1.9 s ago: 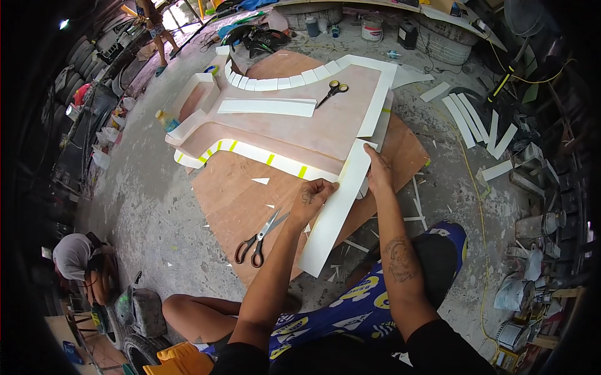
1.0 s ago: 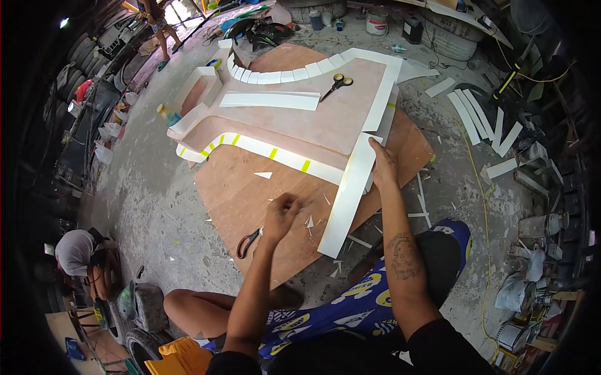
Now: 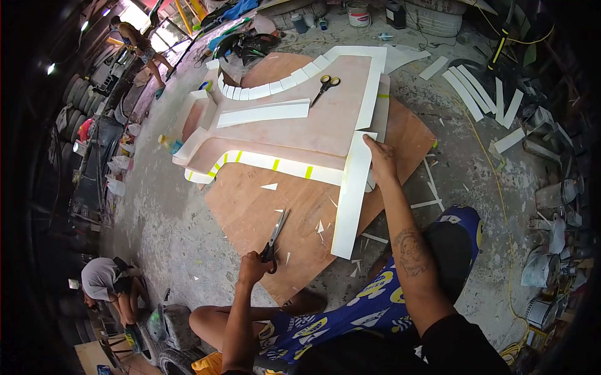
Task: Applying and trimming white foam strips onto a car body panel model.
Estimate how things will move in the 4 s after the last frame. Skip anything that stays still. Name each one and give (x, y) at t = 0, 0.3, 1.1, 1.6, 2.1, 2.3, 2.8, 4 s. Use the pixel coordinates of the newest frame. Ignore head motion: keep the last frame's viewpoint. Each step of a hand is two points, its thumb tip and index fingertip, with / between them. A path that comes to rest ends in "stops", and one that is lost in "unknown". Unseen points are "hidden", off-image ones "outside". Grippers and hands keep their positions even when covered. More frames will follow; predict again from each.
large black-handled scissors: (273, 240) (271, 197) (305, 137) (309, 134) (311, 133) (308, 133) (309, 132) (240, 234)
long white foam strip: (353, 195) (353, 193) (350, 193) (350, 193) (350, 194) (348, 194) (350, 194) (308, 219)
left hand: (269, 263)/(260, 261) (252, 217)/(253, 206) (265, 157)/(265, 152) (268, 151)/(269, 149) (269, 151)/(271, 148) (268, 150)/(270, 148) (270, 149)/(271, 146) (221, 245)/(223, 238)
right hand: (364, 135)/(361, 142) (365, 136)/(361, 143) (363, 139)/(357, 148) (363, 138)/(358, 150) (362, 140)/(358, 151) (361, 140)/(357, 151) (363, 140)/(357, 151) (299, 201)/(296, 196)

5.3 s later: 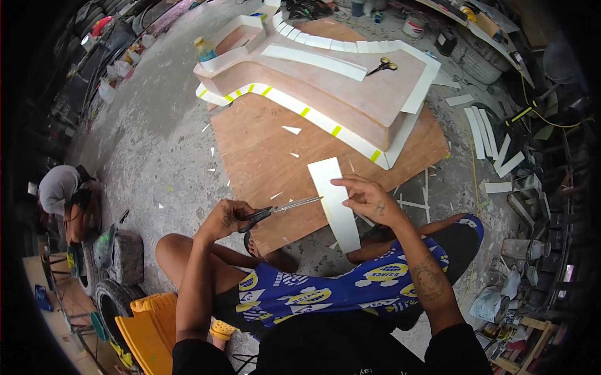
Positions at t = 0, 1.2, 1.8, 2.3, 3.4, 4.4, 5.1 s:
large black-handled scissors: (273, 210) (280, 210) (287, 211) (287, 211) (269, 199) hidden (264, 187)
long white foam strip: (336, 204) (329, 203) (326, 207) (323, 207) (345, 213) (336, 196) (352, 185)
white rectangular foam piece: hidden hidden hidden hidden (336, 162) (379, 94) (394, 97)
left hand: (252, 223)/(255, 217) (256, 226)/(263, 214) (262, 227)/(269, 215) (264, 229)/(270, 217) (251, 218)/(251, 214) (372, 85)/(361, 76) (364, 193)/(357, 161)
right hand: (346, 204)/(334, 183) (345, 205)/(330, 183) (340, 210)/(325, 190) (338, 209)/(324, 188) (350, 196)/(340, 168) (352, 171)/(350, 156) (380, 162)/(383, 153)

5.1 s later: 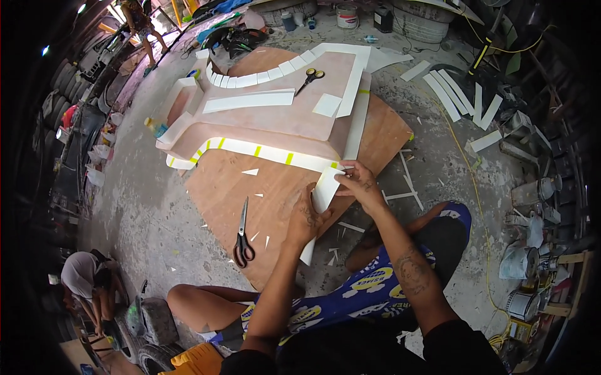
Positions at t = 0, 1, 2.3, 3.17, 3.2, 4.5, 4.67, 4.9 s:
long white foam strip: (317, 206) (318, 177) (371, 135) (353, 132) (352, 131) (369, 141) (370, 140) (373, 148)
left hand: (331, 210)/(313, 182) (321, 175)/(323, 169) (347, 165)/(346, 164) (348, 161)/(348, 159) (348, 161)/(348, 160) (347, 164)/(341, 160) stops
right hand: (336, 175)/(340, 164) (336, 188)/(330, 184) (354, 153)/(359, 151) (345, 147)/(350, 145) (345, 146)/(350, 145) (351, 152)/(357, 150) (352, 154)/(359, 150) (355, 159)/(362, 154)

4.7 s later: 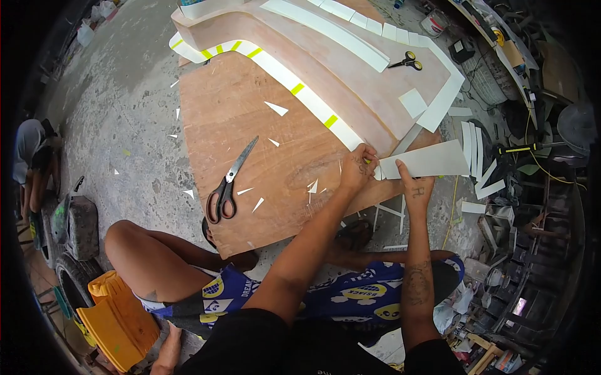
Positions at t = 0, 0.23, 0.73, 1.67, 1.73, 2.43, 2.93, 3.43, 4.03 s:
long white foam strip: (424, 160) (418, 168) (420, 165) (413, 166) (413, 166) (362, 146) (297, 135) (321, 150) (366, 147)
left hand: (378, 161)/(374, 153) (378, 161)/(374, 154) (376, 160)/(373, 153) (377, 162)/(372, 155) (377, 161)/(372, 155) (363, 163)/(359, 157) (335, 159)/(329, 149) (354, 164)/(349, 152) (360, 155)/(360, 153)
right hand: (400, 161)/(405, 160) (396, 165)/(402, 164) (398, 163)/(406, 161) (394, 165)/(399, 161) (393, 165)/(398, 161) (374, 166)/(376, 158) (341, 164)/(344, 153) (356, 165)/(359, 159) (369, 166)/(373, 162)

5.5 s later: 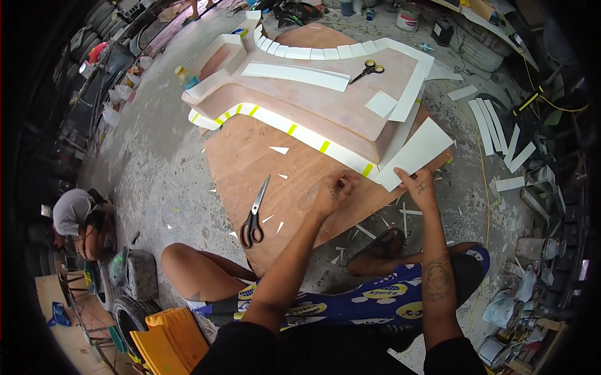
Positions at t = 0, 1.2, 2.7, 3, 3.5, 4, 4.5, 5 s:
large black-handled scissors: (254, 211) (257, 206) (312, 176) (319, 178) (318, 180) (313, 178) (274, 212) (280, 221)
long white foam strip: (415, 154) (411, 147) (374, 153) (372, 157) (364, 163) (373, 154) (285, 162) (276, 174)
small white foam piece: hidden hidden hidden hidden (346, 201) (340, 210) (334, 218) (329, 225)
left hand: (353, 185)/(354, 181) (260, 227)/(251, 226) (287, 180)/(299, 165) (294, 180)/(304, 167) (294, 181)/(303, 170) (287, 177)/(293, 172) (255, 218)/(260, 206) (260, 225)/(265, 211)
right hand: (396, 170)/(397, 173) (397, 163)/(399, 162) (360, 179)/(363, 172) (357, 182)/(360, 174) (353, 185)/(356, 178) (354, 177)/(356, 173) (321, 172)/(322, 161) (327, 211)/(322, 215)

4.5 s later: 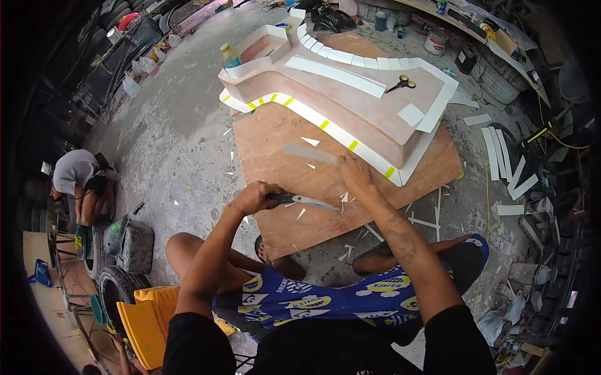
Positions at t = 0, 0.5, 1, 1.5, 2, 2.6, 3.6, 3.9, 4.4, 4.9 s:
large black-handled scissors: (296, 199) (304, 206) (320, 210) stops
long white foam strip: (312, 154) (301, 164) stops
small white foam piece: (352, 212) (345, 219) (386, 191) (391, 186) (386, 179) (385, 178) (377, 206) (378, 220) (373, 229) (372, 222)
left hand: (273, 204)/(279, 192) (279, 209)/(288, 196) (296, 216)/(299, 208) (381, 183)/(384, 181) (379, 176)/(378, 175) (379, 175)/(380, 172) (365, 202)/(364, 202) (363, 210)/(365, 207) (369, 212)/(373, 208) (372, 217)/(373, 210)
right hand: (342, 169)/(343, 159) (345, 205)/(339, 209) (393, 190)/(389, 188) (393, 183)/(385, 181) (393, 183)/(398, 182) (391, 189)/(396, 186) (382, 199)/(379, 196) (387, 215)/(378, 209) (379, 225)/(379, 223) (373, 219)/(374, 217)

